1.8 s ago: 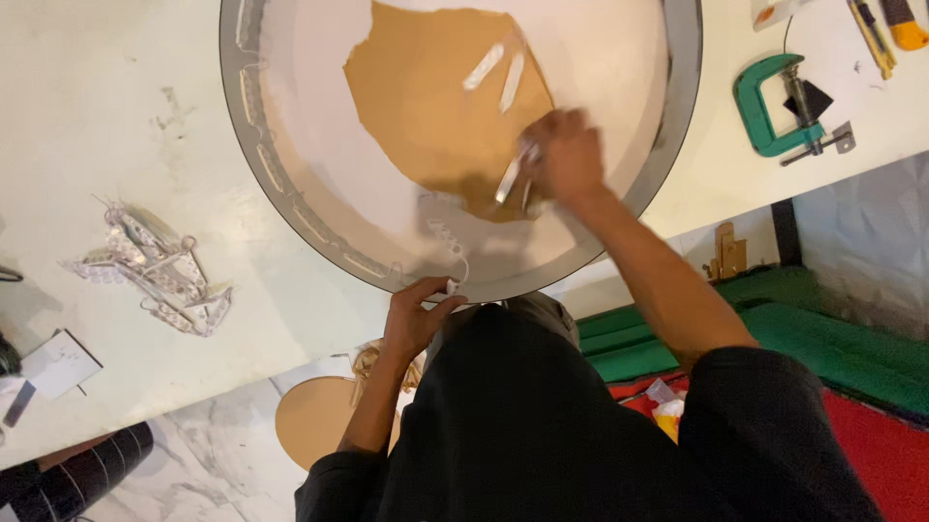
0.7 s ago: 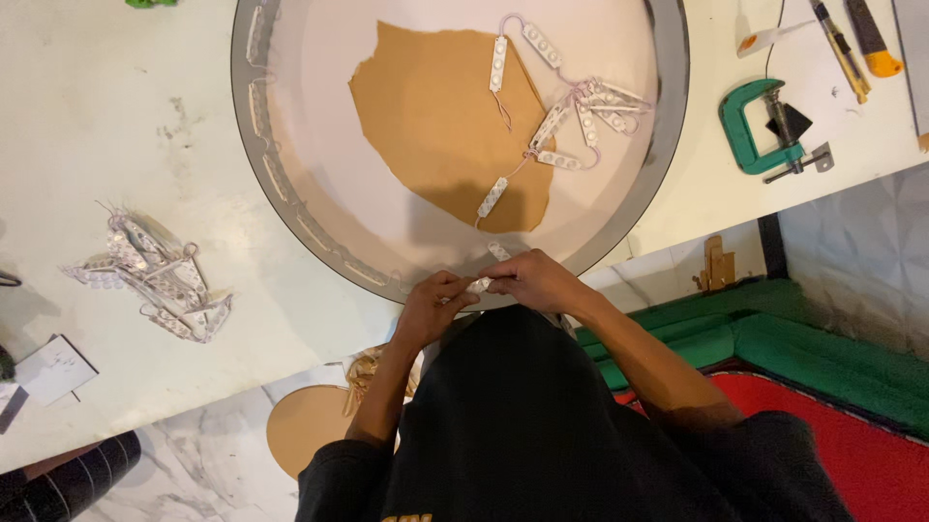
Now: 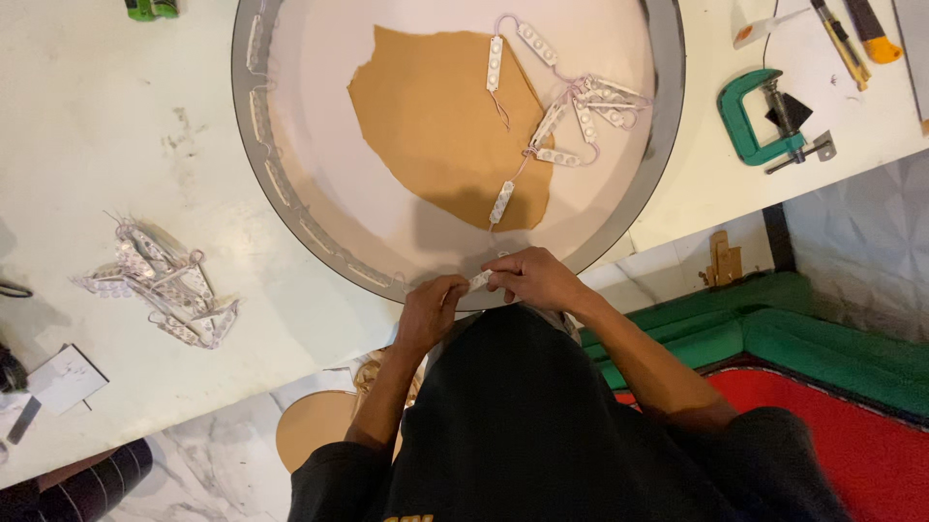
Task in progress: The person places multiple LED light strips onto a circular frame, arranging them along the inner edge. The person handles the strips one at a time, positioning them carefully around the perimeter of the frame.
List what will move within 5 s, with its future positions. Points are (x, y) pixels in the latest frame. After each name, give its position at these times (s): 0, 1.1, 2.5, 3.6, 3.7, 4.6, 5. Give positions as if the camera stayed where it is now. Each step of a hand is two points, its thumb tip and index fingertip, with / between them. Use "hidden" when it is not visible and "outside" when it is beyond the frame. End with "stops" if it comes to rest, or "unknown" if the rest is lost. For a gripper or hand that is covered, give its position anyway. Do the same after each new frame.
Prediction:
left hand: (466, 287)/(470, 281) (451, 294)/(446, 282) (450, 280)/(451, 278) (431, 313)/(441, 300) (429, 312)/(440, 300) (429, 297)/(440, 298) (428, 304)/(441, 299)
right hand: (491, 279)/(482, 265) (488, 254)/(485, 256) (489, 286)/(485, 286) (478, 293)/(475, 294) stops

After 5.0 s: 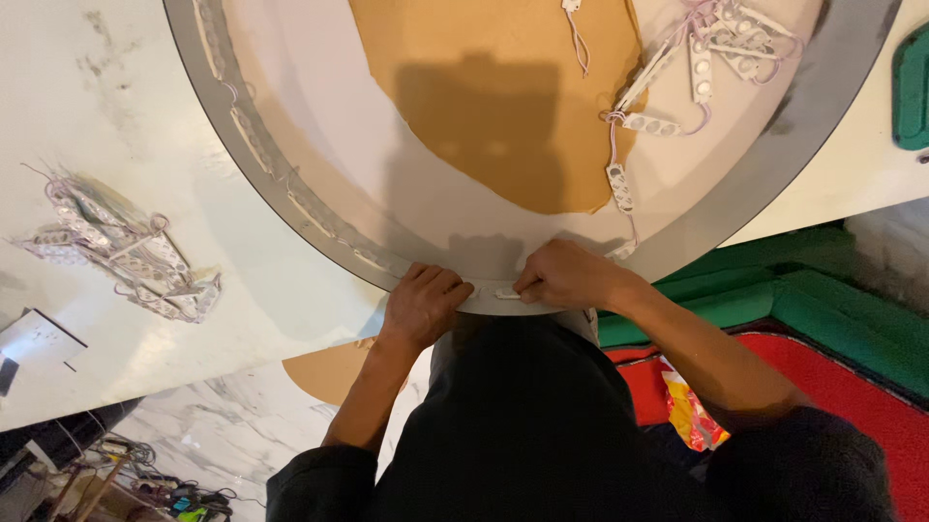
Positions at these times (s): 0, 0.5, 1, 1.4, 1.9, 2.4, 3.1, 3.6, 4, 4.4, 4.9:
string of white LED modules: (649, 113) (653, 110) (656, 107) (653, 105) (652, 106) (651, 107) (656, 110) (676, 125) (680, 138) (686, 144) (719, 186)
left hand: (450, 294)/(467, 293) (453, 299)/(468, 292) (449, 299)/(467, 292) (449, 291)/(467, 292) (450, 294)/(467, 293) (449, 292)/(467, 292) (449, 295)/(467, 292) (460, 298)/(483, 281) (513, 303)/(521, 287) (511, 302)/(517, 300) (514, 304)/(528, 290)
right hand: (513, 297)/(508, 295) (517, 300)/(512, 298) (516, 301)/(509, 296) (514, 296)/(505, 292) (513, 298)/(506, 292) (516, 299)/(508, 295) (526, 312)/(526, 294) (524, 289)/(529, 297) (557, 301)/(550, 283) (537, 292)/(545, 296) (585, 327)/(594, 241)

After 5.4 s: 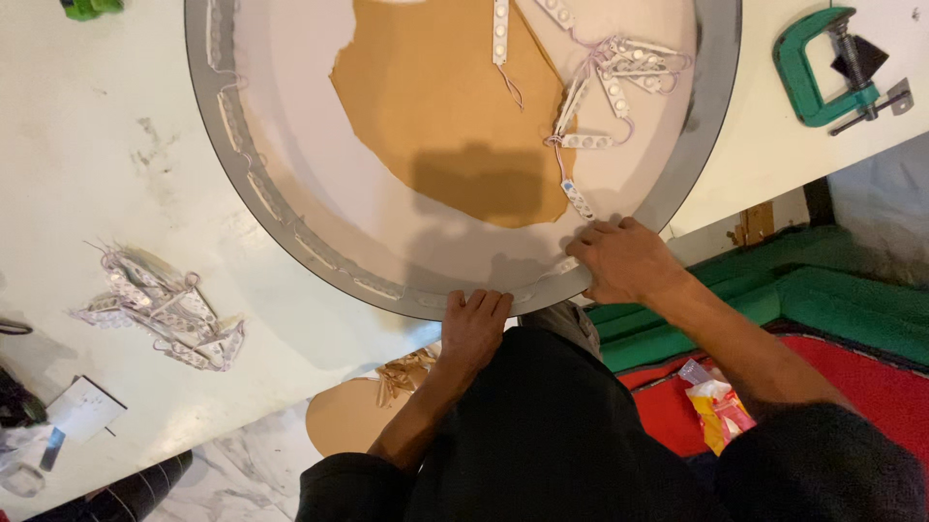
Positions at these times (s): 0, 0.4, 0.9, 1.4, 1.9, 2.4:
string of white LED modules: (586, 128) (586, 128) (586, 128) (569, 181) (575, 188) (579, 198)
left hand: (499, 305)/(507, 298) (471, 305)/(478, 309) (434, 310)/(444, 308) (476, 327)/(453, 294) (468, 294)/(469, 292) (499, 307)/(492, 270)
right hand: (579, 295)/(571, 252) (565, 302)/(553, 269) (522, 315)/(519, 278) (514, 267)/(511, 265) (515, 274)/(513, 268) (513, 283)/(510, 281)

